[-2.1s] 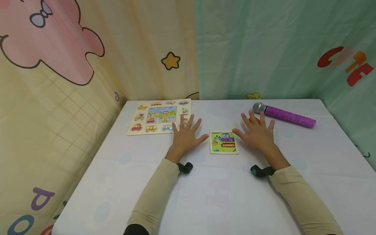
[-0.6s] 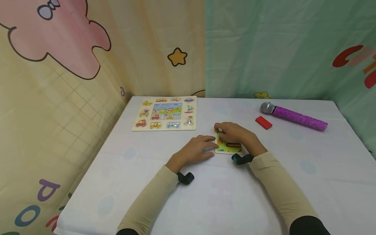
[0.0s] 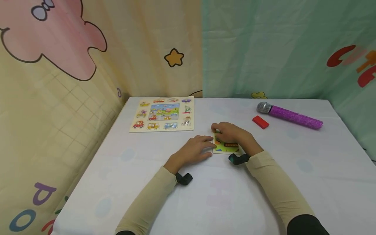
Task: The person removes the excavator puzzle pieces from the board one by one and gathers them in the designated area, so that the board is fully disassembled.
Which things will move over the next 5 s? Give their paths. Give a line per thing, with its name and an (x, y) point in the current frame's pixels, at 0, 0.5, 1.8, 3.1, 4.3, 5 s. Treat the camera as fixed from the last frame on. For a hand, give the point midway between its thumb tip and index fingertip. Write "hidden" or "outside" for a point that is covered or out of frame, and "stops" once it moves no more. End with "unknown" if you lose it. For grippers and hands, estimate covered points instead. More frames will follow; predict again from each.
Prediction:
green corner puzzle piece with excavator arm: (217, 133) hidden (217, 132) (261, 139) (261, 138) hidden
right hand: (214, 135) (213, 135) (217, 130) (264, 135) (264, 135) (249, 132)

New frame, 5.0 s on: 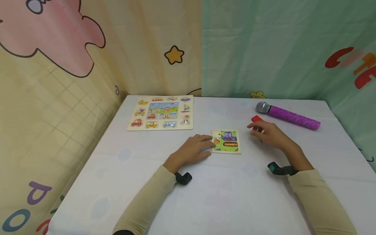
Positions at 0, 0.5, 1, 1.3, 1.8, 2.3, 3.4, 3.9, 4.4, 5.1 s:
green edge puzzle piece with cab window: (226, 134) (223, 134) (224, 132) (223, 132) (223, 132) (224, 133) (226, 134) (240, 126) (283, 139) (276, 138)
right hand: (248, 131) (220, 135) (220, 136) (220, 137) (219, 137) (222, 133) (227, 132) (244, 125) (287, 136) (280, 137)

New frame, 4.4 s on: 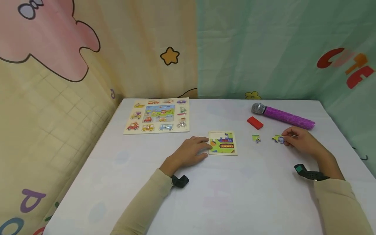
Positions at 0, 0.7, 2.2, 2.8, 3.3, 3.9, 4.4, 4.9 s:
right hand: (283, 136) (276, 137) (259, 135) (226, 136) (225, 138) (226, 137) (228, 139) (228, 140)

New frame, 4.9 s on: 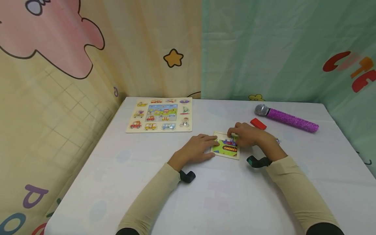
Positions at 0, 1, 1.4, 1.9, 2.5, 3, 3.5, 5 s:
green corner puzzle piece with cab rear: (234, 137) (236, 137) (238, 137) (253, 132) (292, 136) (288, 140) stops
right hand: (231, 141) (235, 137) (239, 137) (255, 129) (292, 131) (286, 137) (287, 143) (218, 146)

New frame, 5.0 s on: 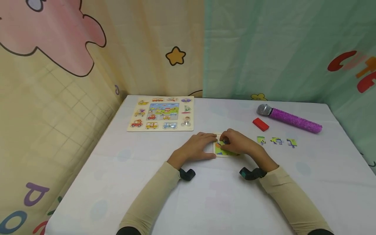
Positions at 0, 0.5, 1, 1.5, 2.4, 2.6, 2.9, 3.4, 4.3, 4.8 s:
green puzzle piece with orange bucket: (219, 144) (220, 142) (220, 143) (221, 143) (262, 150) (264, 151) (264, 151) (265, 151) (265, 151) hidden
right hand: (220, 145) (219, 144) (221, 144) (222, 143) (265, 150) (266, 151) (267, 152) (269, 153) (268, 153) (255, 149)

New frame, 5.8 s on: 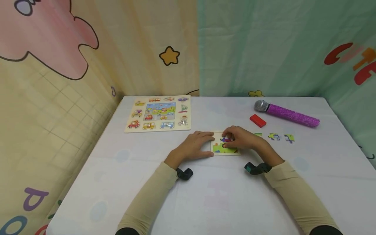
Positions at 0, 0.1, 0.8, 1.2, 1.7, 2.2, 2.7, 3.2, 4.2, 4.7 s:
purple and red puzzle piece: (225, 142) (225, 141) (226, 141) (225, 142) (223, 141) (222, 141) (227, 135) (279, 144) (279, 148) (278, 148)
right hand: (222, 142) (222, 142) (225, 140) (225, 140) (222, 142) (221, 144) (229, 136) (282, 147) (282, 150) (277, 142)

